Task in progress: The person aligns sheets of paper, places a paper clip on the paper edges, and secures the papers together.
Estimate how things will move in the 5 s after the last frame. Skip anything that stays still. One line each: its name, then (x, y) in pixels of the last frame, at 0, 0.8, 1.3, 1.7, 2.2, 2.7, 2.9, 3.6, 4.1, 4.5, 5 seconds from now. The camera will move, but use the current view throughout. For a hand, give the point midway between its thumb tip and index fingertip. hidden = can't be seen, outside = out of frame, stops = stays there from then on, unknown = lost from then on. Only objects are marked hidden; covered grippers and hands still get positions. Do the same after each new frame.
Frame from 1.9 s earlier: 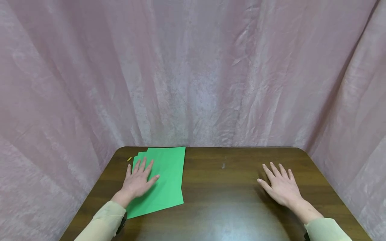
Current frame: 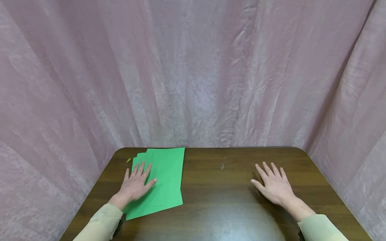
left hand: (152, 171) (146, 177) (144, 179) (143, 181) (142, 182) (143, 178) (144, 176) (145, 174) unknown

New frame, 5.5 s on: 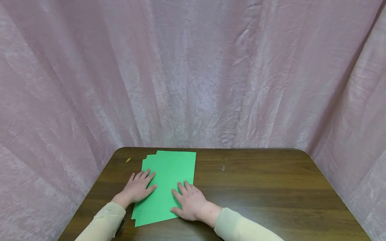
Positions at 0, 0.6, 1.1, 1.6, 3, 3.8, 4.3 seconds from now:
stack of green paper sheets: (166, 185) (173, 186) (180, 186) (187, 186) hidden (215, 186) (216, 187)
left hand: (155, 179) (161, 179) (169, 179) (175, 179) unknown
right hand: (170, 199) (176, 200) (185, 200) (191, 201) unknown

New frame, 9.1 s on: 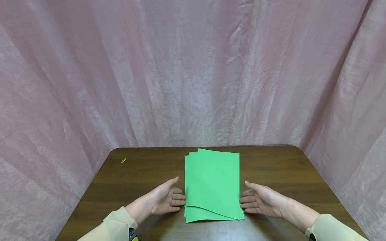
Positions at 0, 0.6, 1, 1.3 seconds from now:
left hand: (179, 185) (183, 187) (186, 189) (187, 189)

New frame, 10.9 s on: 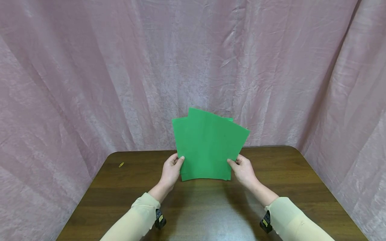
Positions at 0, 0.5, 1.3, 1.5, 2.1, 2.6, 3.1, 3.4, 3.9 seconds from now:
left hand: (183, 155) (183, 156) (184, 160) (184, 161) (184, 165) (183, 157) (182, 142) stops
right hand: (225, 159) (225, 160) (226, 160) (226, 159) (225, 159) (225, 160) (225, 160) (227, 155) (228, 147)

